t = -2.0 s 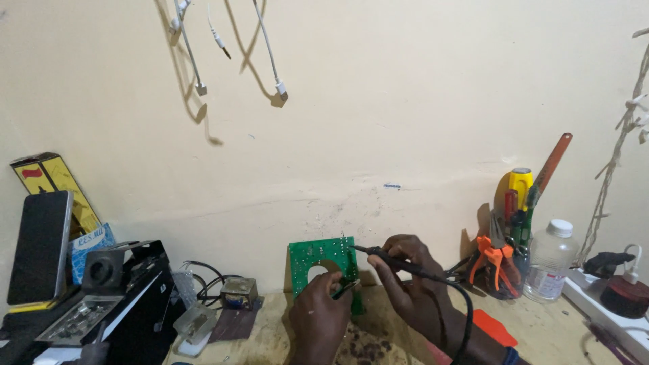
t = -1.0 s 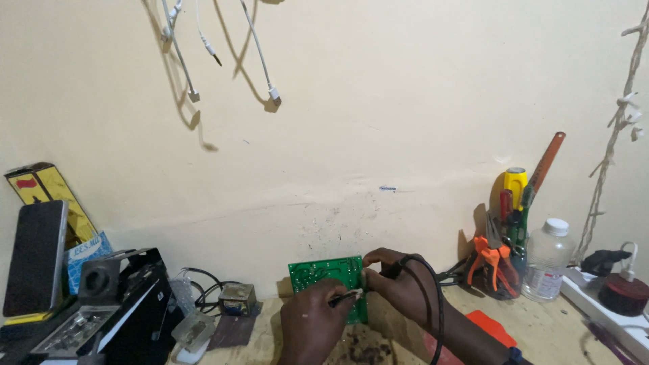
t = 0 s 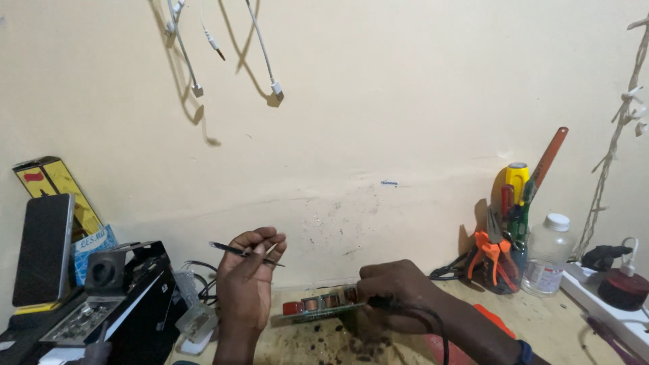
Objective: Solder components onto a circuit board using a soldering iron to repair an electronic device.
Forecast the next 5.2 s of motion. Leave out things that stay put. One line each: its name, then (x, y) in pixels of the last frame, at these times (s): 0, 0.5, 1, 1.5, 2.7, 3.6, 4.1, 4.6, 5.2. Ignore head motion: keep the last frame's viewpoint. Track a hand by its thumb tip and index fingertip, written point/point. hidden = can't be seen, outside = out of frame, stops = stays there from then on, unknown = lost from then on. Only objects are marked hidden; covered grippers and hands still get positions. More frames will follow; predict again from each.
green circuit board: (320, 307) (321, 318) (328, 317) (330, 318) (331, 313) (342, 298) (344, 290) (345, 288) (320, 292)
black soldering iron: (379, 302) (374, 309) (374, 309) (374, 312) (375, 311) (377, 298) (373, 288) (375, 286) (408, 268)
black tweezers: (245, 253) (315, 268) (323, 280) (325, 283) (321, 279) (335, 283) (333, 267) (340, 273) (318, 214)
left hand: (262, 247)/(261, 236) (341, 279)/(343, 279) (349, 298)/(349, 289) (353, 299)/(348, 297) (340, 281)/(352, 280) (345, 285)/(357, 286) (343, 274)/(341, 277) (342, 291)/(347, 274) (320, 249)/(331, 237)
right hand: (363, 305)/(360, 310) (356, 317)/(366, 311) (354, 317)/(360, 312) (354, 312)/(369, 314) (357, 312)/(372, 313) (357, 300)/(367, 302) (357, 290)/(367, 291) (358, 292)/(367, 291) (372, 263)/(383, 275)

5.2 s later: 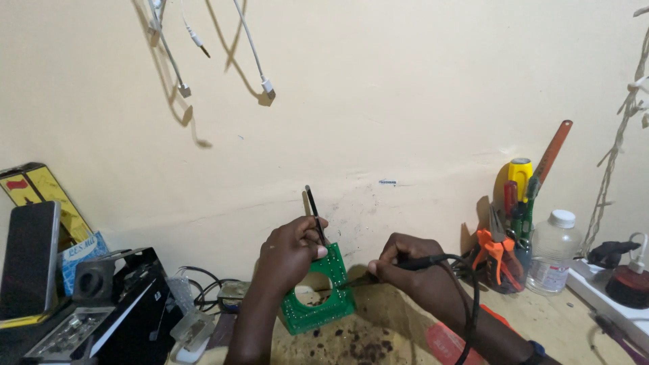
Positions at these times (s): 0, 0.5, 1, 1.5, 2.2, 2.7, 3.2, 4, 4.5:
black soldering iron: (406, 266) (384, 273) (376, 296) (374, 295) (372, 303) stops
black tweezers: (314, 213) (310, 210) (311, 210) (308, 211) (307, 210) (312, 221) (301, 216) stops
left hand: (317, 249)/(328, 236) (318, 242)/(323, 221) (317, 244)/(323, 221) (314, 243)/(321, 222) (314, 242)/(320, 221) (314, 239)/(323, 231) (308, 238)/(318, 231) (313, 239)/(318, 231) (311, 234)/(318, 232)
right hand: (369, 261)/(381, 273) (359, 269)/(362, 265) (355, 294)/(356, 282) (355, 295)/(354, 281) (350, 299)/(351, 287) stops

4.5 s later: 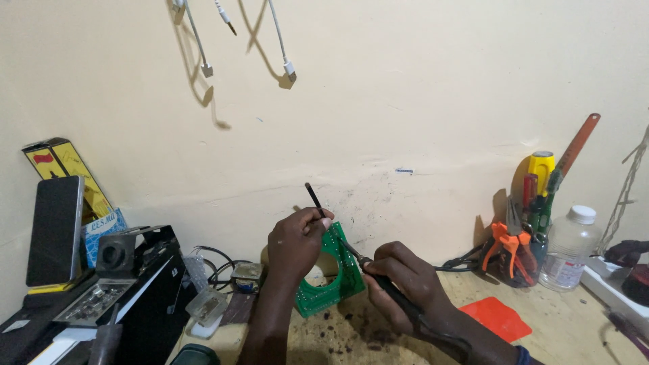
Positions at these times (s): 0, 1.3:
green circuit board: (331, 273) (297, 313)
black tweezers: (316, 203) (279, 204)
left hand: (326, 221)/(333, 219) (285, 213)/(299, 209)

